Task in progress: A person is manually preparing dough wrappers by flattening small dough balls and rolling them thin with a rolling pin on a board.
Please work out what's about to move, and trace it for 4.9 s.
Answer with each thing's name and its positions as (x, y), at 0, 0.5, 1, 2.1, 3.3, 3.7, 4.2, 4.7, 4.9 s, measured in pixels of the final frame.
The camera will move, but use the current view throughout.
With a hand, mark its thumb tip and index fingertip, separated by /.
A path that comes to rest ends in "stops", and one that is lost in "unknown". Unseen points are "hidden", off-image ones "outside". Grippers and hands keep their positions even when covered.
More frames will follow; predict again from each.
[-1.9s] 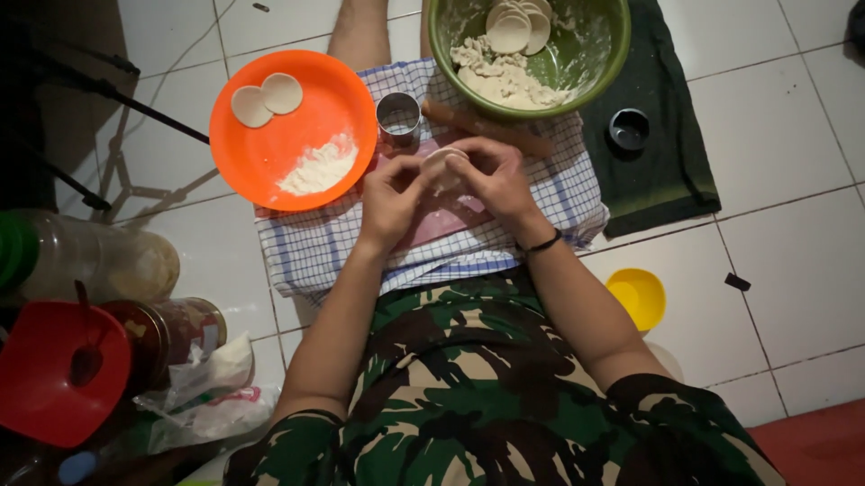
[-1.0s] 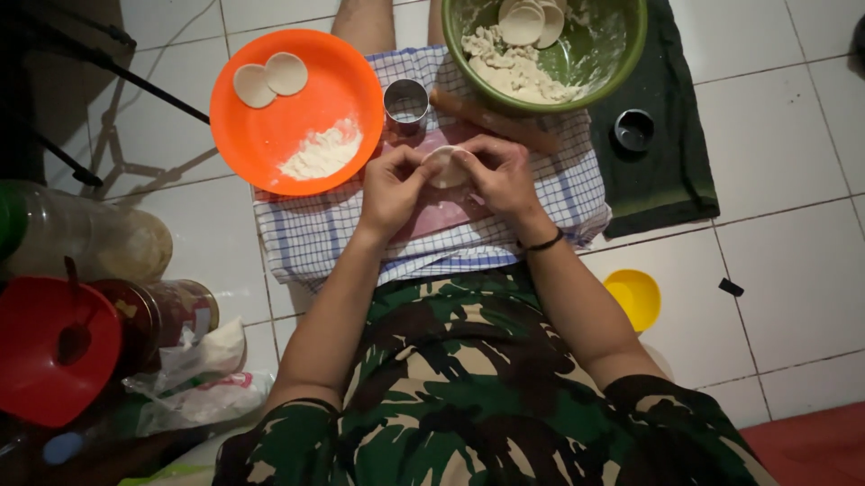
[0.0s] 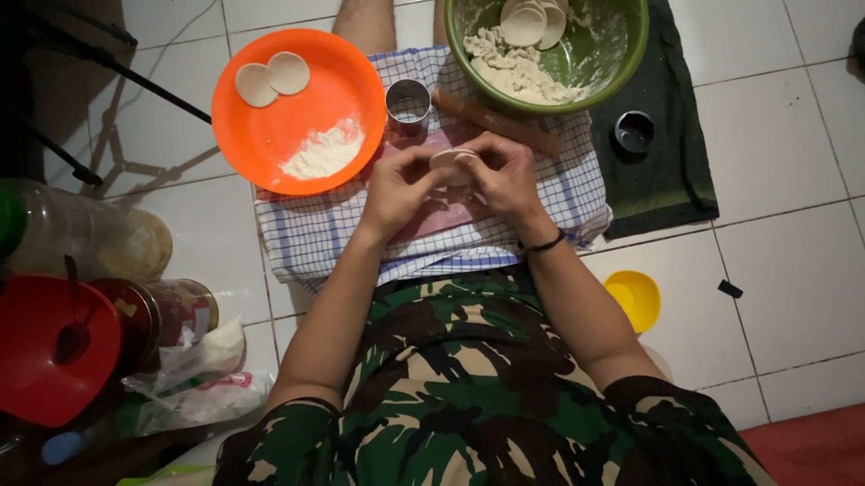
left hand: (451, 165)/(443, 149) (439, 156)/(436, 153) (434, 154)/(436, 152) (455, 168)/(446, 156) (429, 149)/(429, 145) (437, 154)/(436, 148) stops
right hand: (456, 157)/(455, 151) (454, 153)/(456, 134) (449, 160)/(450, 134) (455, 149)/(456, 144) (450, 152)/(450, 137) (448, 155)/(450, 149) (446, 159)/(445, 150) stops

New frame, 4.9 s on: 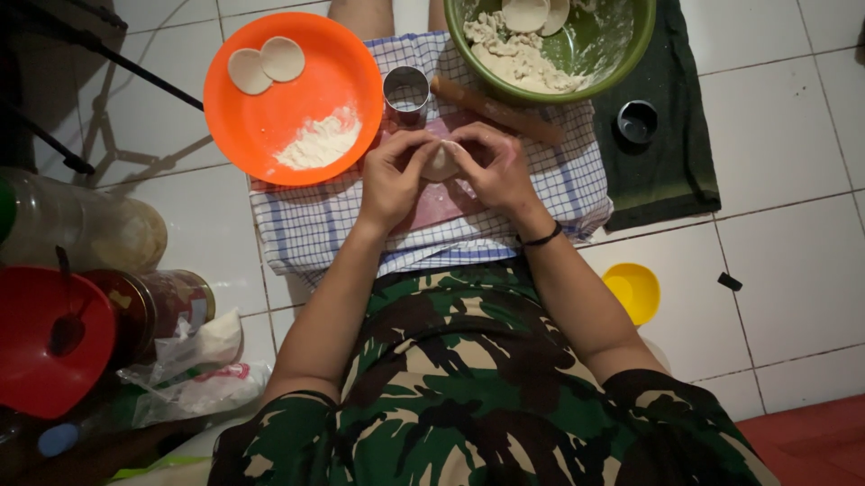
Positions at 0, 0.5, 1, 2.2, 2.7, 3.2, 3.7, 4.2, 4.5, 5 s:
left hand: (438, 145)/(442, 141) (438, 146)/(434, 136) (439, 145)/(437, 137) (455, 164)/(437, 115) (455, 165)/(432, 114) (427, 140)/(411, 113) (436, 142)/(427, 127) (430, 138)/(430, 133) (436, 140)/(436, 137) (438, 143)/(437, 134)

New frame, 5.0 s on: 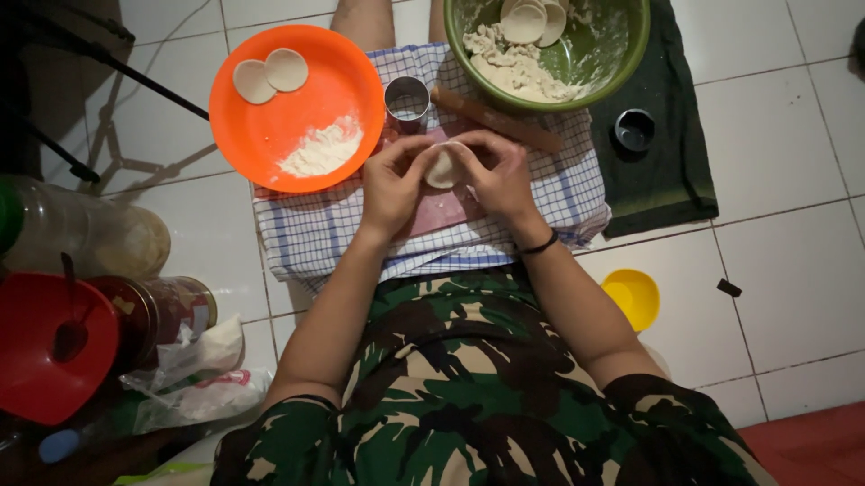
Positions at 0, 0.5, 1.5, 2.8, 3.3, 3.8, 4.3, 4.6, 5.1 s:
round white dough wrapper: (443, 166) (446, 175) (451, 161) (440, 166) (436, 164) (426, 156) (439, 163) stops
left hand: (438, 150)/(436, 142) (440, 156)/(444, 151) (453, 168)/(441, 132) (434, 150)/(430, 140) (434, 150)/(429, 141) (419, 142)/(415, 136) (429, 148)/(426, 134) (438, 154)/(434, 145) (432, 155)/(436, 148)

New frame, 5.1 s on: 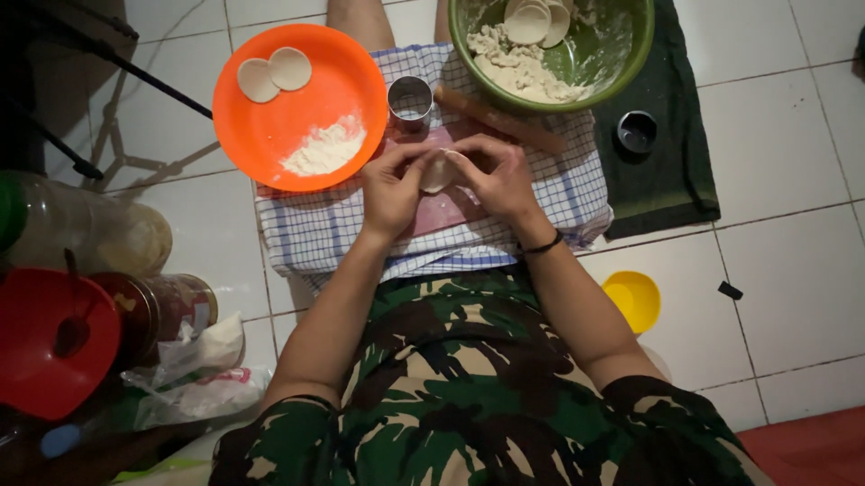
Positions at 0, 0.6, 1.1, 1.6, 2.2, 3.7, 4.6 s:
round white dough wrapper: (439, 170) (432, 165) (439, 168) (439, 172) (444, 175) (442, 170) (454, 153)

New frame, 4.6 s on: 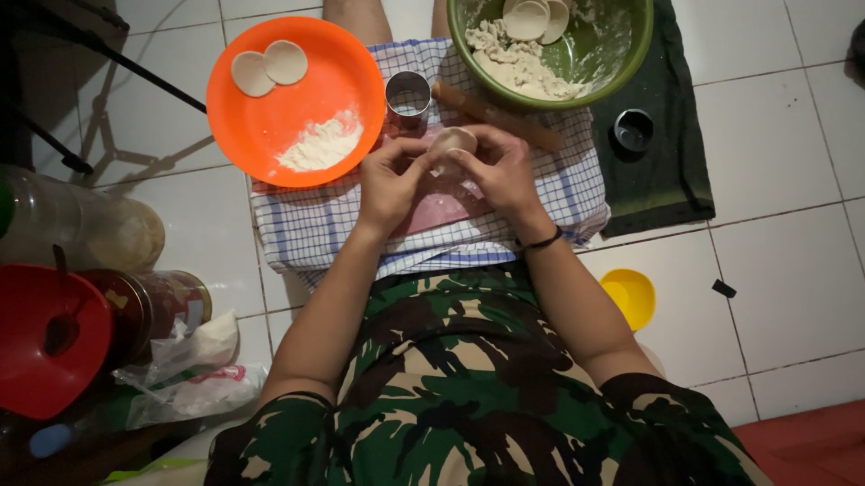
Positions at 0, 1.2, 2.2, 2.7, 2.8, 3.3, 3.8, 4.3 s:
round white dough wrapper: (453, 149) (437, 158) (431, 157) (429, 154) (433, 158) (432, 154) (431, 158) (435, 152)
right hand: (442, 155)/(452, 135) (448, 173)/(431, 119) (442, 173)/(428, 121) (447, 171)/(440, 118) (440, 181)/(436, 116) (439, 178)/(441, 113) (445, 175)/(438, 116) (456, 167)/(445, 118)

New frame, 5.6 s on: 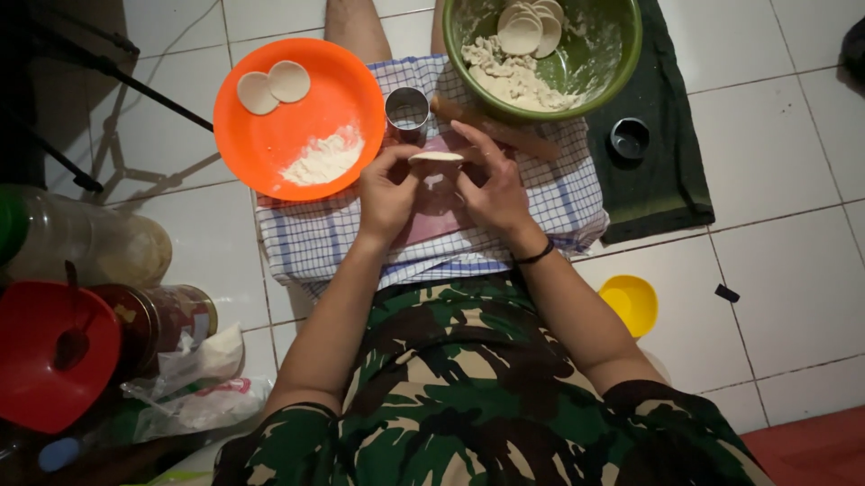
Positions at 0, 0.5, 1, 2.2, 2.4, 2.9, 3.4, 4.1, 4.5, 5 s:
round white dough wrapper: (437, 159) (440, 158) (437, 167) (436, 164) (439, 165) (436, 165) (433, 166) (429, 176) (430, 168) (437, 172)
left hand: (432, 163)/(429, 156) (433, 164)/(432, 150) (438, 171)/(438, 151) (429, 164)/(429, 158) (437, 177)/(437, 150) (432, 166)/(432, 152) (431, 170)/(430, 145) (449, 174)/(442, 151) (434, 168)/(429, 146) (435, 171)/(439, 154)
right hand: (455, 176)/(449, 121) (453, 164)/(461, 121) (454, 178)/(448, 124) (450, 180)/(446, 124) (454, 179)/(444, 128) (455, 182)/(448, 127) (452, 183)/(447, 129) (449, 193)/(433, 133) (451, 181)/(443, 130) (455, 180)/(446, 131)

